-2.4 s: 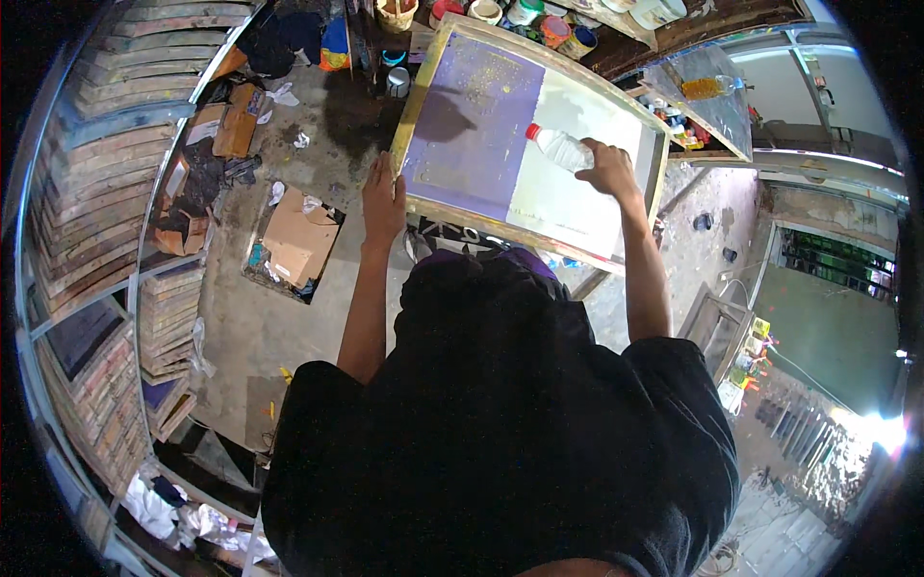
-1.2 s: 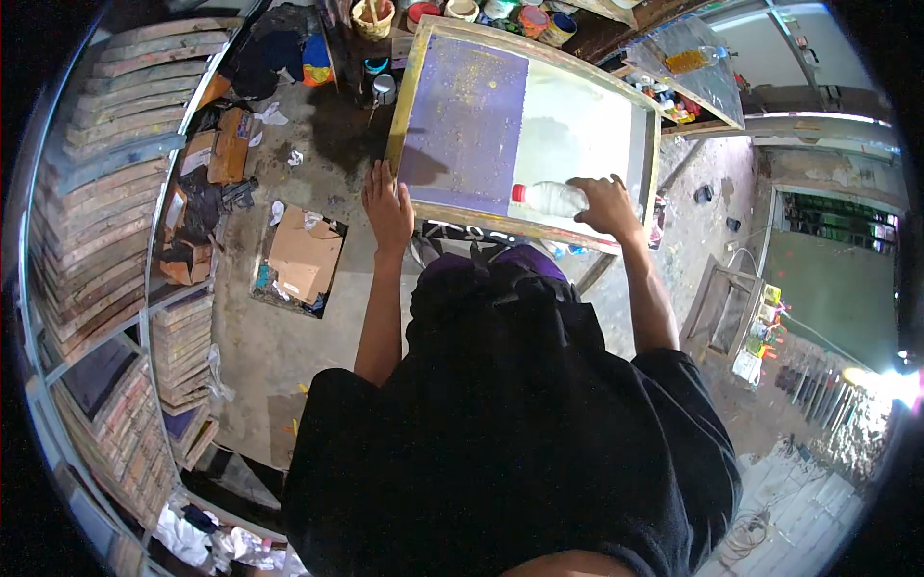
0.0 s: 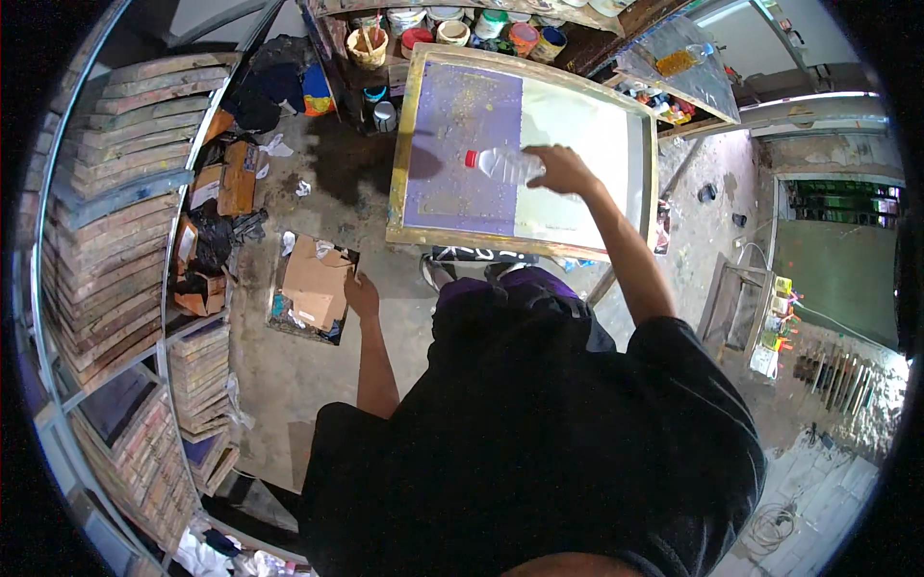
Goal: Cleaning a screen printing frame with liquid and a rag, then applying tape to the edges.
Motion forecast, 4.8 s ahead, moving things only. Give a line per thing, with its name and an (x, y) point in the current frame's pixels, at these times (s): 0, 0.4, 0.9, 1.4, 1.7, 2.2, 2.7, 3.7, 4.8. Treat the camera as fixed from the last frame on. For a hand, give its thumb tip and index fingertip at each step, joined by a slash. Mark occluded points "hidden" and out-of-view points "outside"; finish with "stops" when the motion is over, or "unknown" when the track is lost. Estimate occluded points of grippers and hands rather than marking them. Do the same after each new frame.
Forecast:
clear plastic bottle with red cap: (507, 164) (548, 210) (518, 140) (632, 116) (665, 55) (627, 43) hidden hidden hidden
bunch of white and black fabric scraps: hidden hidden hidden (622, 200) (622, 200) (622, 200) (622, 200) (584, 208) (598, 204)
left hand: (362, 273)/(353, 268) (382, 312)/(380, 318) (384, 291)/(386, 291) (425, 356)/(421, 356) (446, 377)/(441, 381) (453, 398)/(441, 396) (444, 349)/(434, 350) (404, 402)/(385, 397) (414, 393)/(392, 394)
right hand: (531, 189)/(523, 156) (569, 221)/(561, 190) (543, 147)/(537, 119) (620, 128)/(637, 103) (651, 53)/(669, 47) (618, 46)/(634, 44) (617, 229)/(616, 230) (556, 206)/(554, 203) (584, 235)/(589, 227)

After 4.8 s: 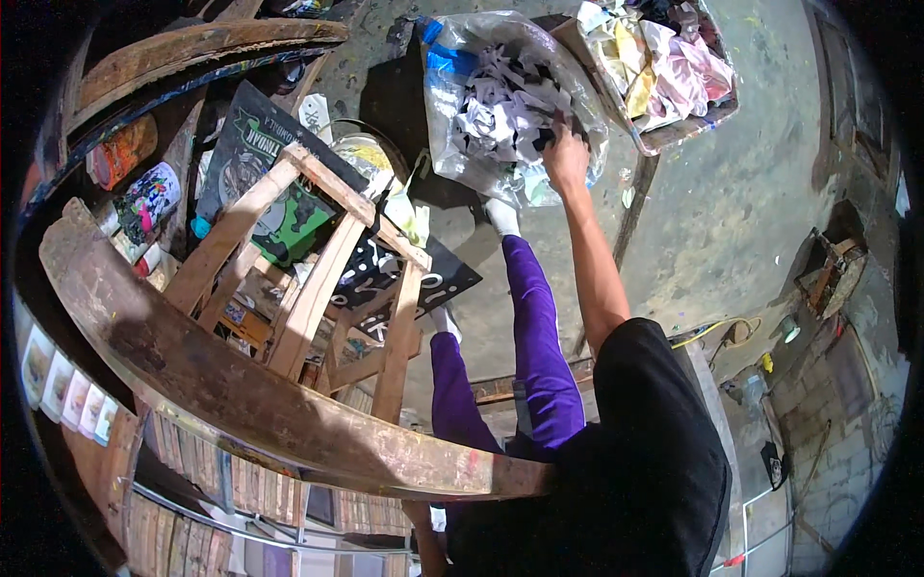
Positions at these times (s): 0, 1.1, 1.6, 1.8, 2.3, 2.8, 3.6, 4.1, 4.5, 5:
white rag: hidden hidden hidden hidden hidden hidden (511, 77) (687, 226) outside outside
bunch of white and black fabric scraps: (517, 113) (552, 153) (520, 119) (522, 107) (495, 130) stops
left hand: (420, 489)/(411, 487) (424, 486)/(413, 480) (425, 485)/(410, 478) (423, 483)/(411, 475) (411, 484)/(403, 479) (409, 487)/(400, 481) (405, 486)/(399, 482) (383, 487)/(380, 483) (355, 576)/(317, 557) outside
right hand: (550, 144)/(551, 119) (566, 226)/(577, 210) (539, 170)/(547, 153) (522, 130)/(533, 123) (500, 198)/(507, 179) (522, 151)/(521, 132) (522, 93)/(524, 102) (705, 270)/(721, 311) outside outside

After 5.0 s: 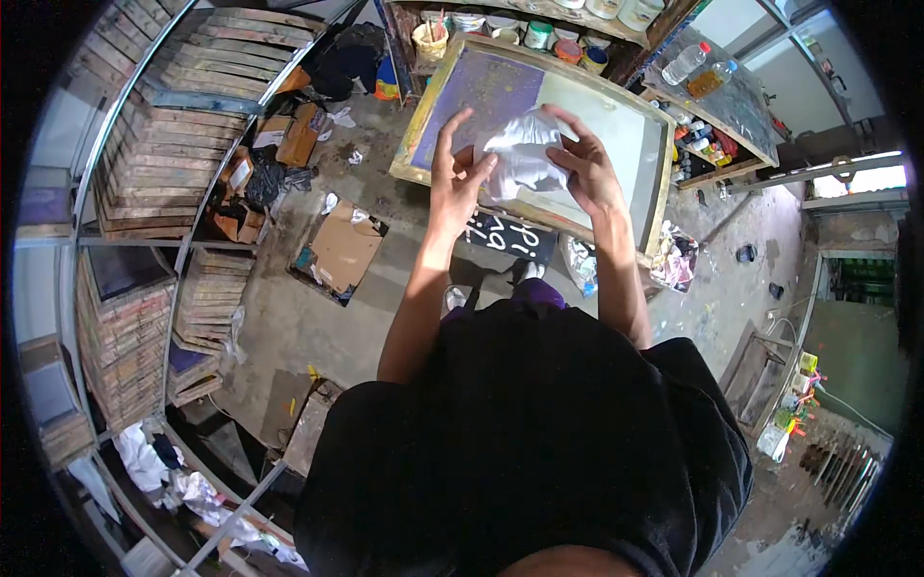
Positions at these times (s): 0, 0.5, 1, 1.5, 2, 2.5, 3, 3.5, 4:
white rag: (523, 153) (509, 138) (524, 69) (496, 136) (477, 166) (493, 178) (509, 177) (509, 165) (470, 165)
small white fabric strip: hidden hidden (498, 89) (359, 211) stops
left hand: (499, 158)/(477, 117) (489, 136)/(492, 112) (496, 92)/(499, 83) (412, 178)/(404, 168) (406, 162)/(395, 158) (407, 159)/(395, 156) (413, 155)/(399, 149) (412, 155)/(400, 150) (409, 161)/(396, 153)
right hand: (550, 150)/(549, 125) (532, 144)/(522, 120) (545, 95)/(538, 84) (506, 169)/(495, 150) (478, 178)/(471, 149) (498, 181)/(484, 163) (510, 188)/(497, 163) (506, 182)/(491, 160) (460, 158)/(452, 142)

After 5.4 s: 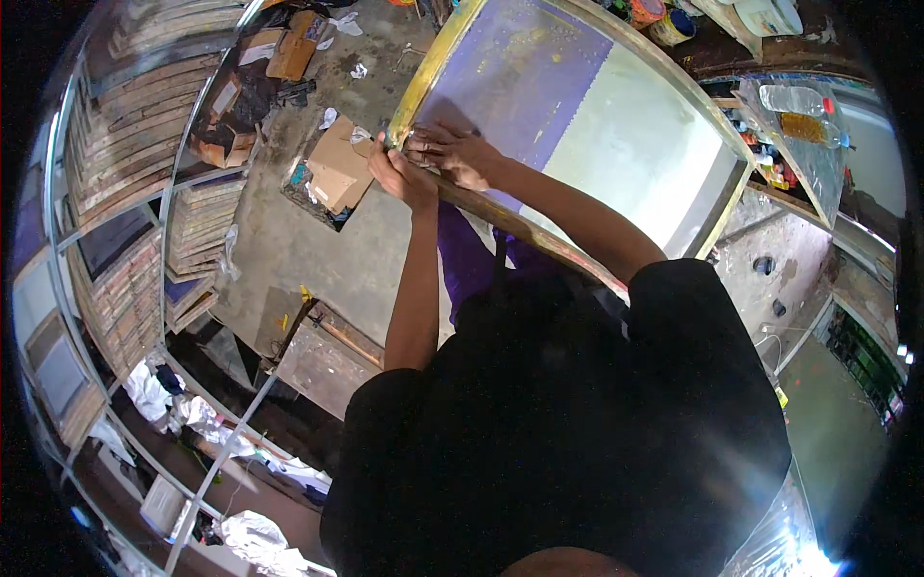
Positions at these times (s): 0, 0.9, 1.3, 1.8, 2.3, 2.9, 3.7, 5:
white rag: (433, 149) (500, 94) (502, 58) (542, 31) (472, 21) (525, 23) (506, 15) (542, 36)
left hand: (392, 150)/(383, 135) (382, 148)/(381, 131) (388, 142)/(388, 127) (387, 136)/(387, 134) (383, 139)/(385, 147) (401, 127)/(389, 134) stops
right hand: (448, 171)/(417, 152) (476, 127)/(476, 109) (487, 78)/(491, 56) (510, 47)/(513, 27) (477, 51)/(462, 40) (507, 49)/(515, 23) (493, 49)/(495, 20) (531, 56)/(551, 29)

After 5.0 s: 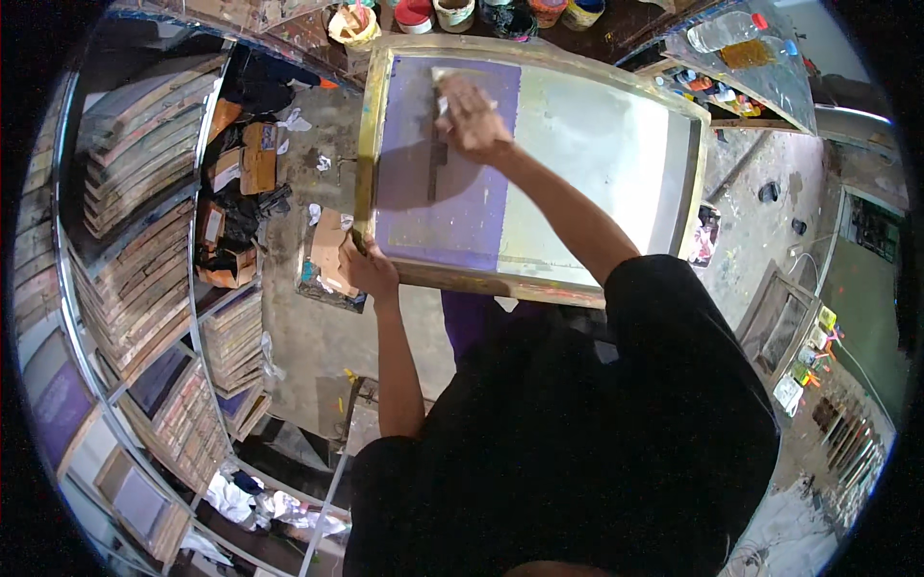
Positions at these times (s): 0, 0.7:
white rag: (450, 95) (493, 112)
right hand: (450, 119)/(455, 84) (507, 146)/(506, 115)

